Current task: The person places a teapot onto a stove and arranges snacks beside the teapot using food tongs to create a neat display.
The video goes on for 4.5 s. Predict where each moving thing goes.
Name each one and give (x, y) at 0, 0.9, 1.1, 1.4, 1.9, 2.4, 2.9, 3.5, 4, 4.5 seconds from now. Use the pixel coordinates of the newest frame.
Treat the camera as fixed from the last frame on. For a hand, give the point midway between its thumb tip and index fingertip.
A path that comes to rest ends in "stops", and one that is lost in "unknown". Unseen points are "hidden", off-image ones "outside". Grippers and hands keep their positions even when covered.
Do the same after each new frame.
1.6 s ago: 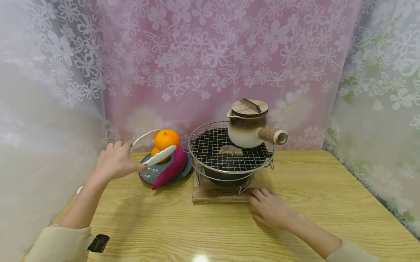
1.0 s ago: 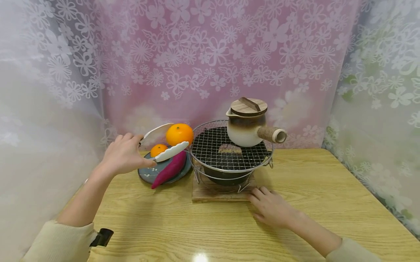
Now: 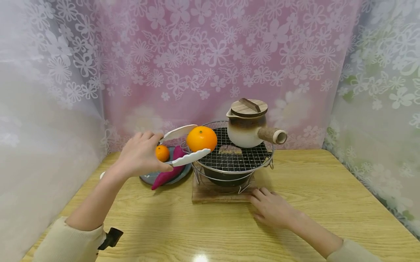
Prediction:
white food tongs: (177, 162) (198, 168) (203, 170) (209, 170) (217, 171) (223, 171) (225, 171) (226, 172) (224, 173) (211, 170)
orange: (202, 140) (225, 146) (231, 148) (237, 149) (245, 150) (250, 152) stops
left hand: (173, 151) (195, 156) (200, 158) (207, 159) (214, 158) (220, 159) (222, 160) (222, 160) (220, 160) (208, 158)

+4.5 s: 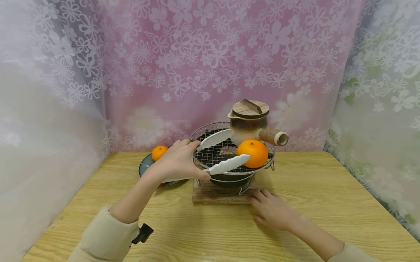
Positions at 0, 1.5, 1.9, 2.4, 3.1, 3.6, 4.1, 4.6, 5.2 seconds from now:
white food tongs: (213, 170) (175, 154) (167, 151) (162, 152) (157, 158) (155, 162) (154, 166) (153, 168) (153, 170)
left hand: (210, 159) (175, 146) (167, 146) (160, 150) (152, 152) (151, 160) (149, 164) (147, 167) (147, 168)

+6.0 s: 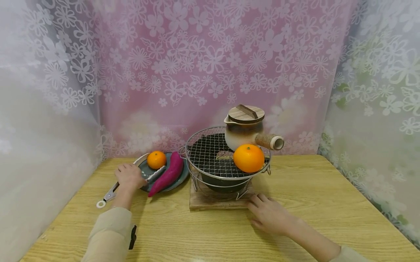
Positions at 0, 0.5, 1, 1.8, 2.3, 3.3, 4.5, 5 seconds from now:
white food tongs: (149, 178) (148, 178) (145, 176) (145, 171) (146, 169) (150, 165) (160, 162) (166, 166)
orange: (157, 160) (156, 160) (154, 158) (155, 151) (158, 149) (167, 142) (182, 137) (190, 142)
left hand: (144, 175) (144, 176) (141, 176) (140, 169) (141, 166) (147, 161) (156, 154) (162, 156)

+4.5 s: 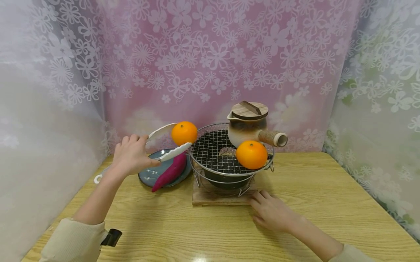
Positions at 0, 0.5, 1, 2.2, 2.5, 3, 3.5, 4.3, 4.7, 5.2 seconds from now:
white food tongs: (163, 158) (169, 162) (174, 167) (186, 178) (189, 180) stops
orange: (184, 134) (192, 138) (199, 143) (216, 154) (220, 156) stops
left hand: (159, 150) (165, 153) (170, 156) (184, 166) (187, 167) stops

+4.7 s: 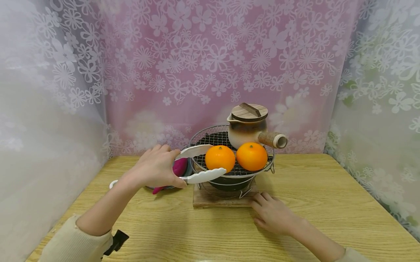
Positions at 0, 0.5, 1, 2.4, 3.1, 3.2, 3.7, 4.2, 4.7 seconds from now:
white food tongs: (190, 179) (190, 181) (186, 182) (158, 167) (157, 174) (158, 174) (161, 177) (165, 178) (167, 182)
left hand: (188, 170) (188, 169) (183, 171) (155, 160) (154, 168) (155, 170) (156, 175) (160, 178) (162, 180)

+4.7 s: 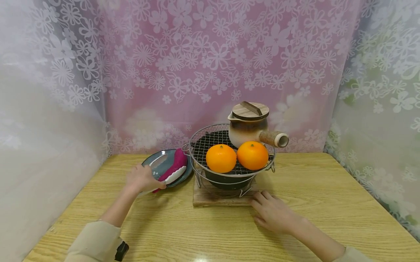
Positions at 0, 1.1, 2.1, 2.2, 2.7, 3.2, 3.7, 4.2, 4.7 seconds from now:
white food tongs: (167, 181) (169, 184) (167, 183) (167, 183) (164, 183) (161, 179) (155, 175) (154, 171) (153, 165)
purple sweet potato: (173, 170) (173, 170) (173, 170) (173, 170) (172, 168) (170, 164) (165, 160) (164, 155) (164, 150)
left hand: (162, 179) (166, 183) (165, 184) (164, 183) (163, 182) (159, 180) (153, 178) (152, 174) (152, 168)

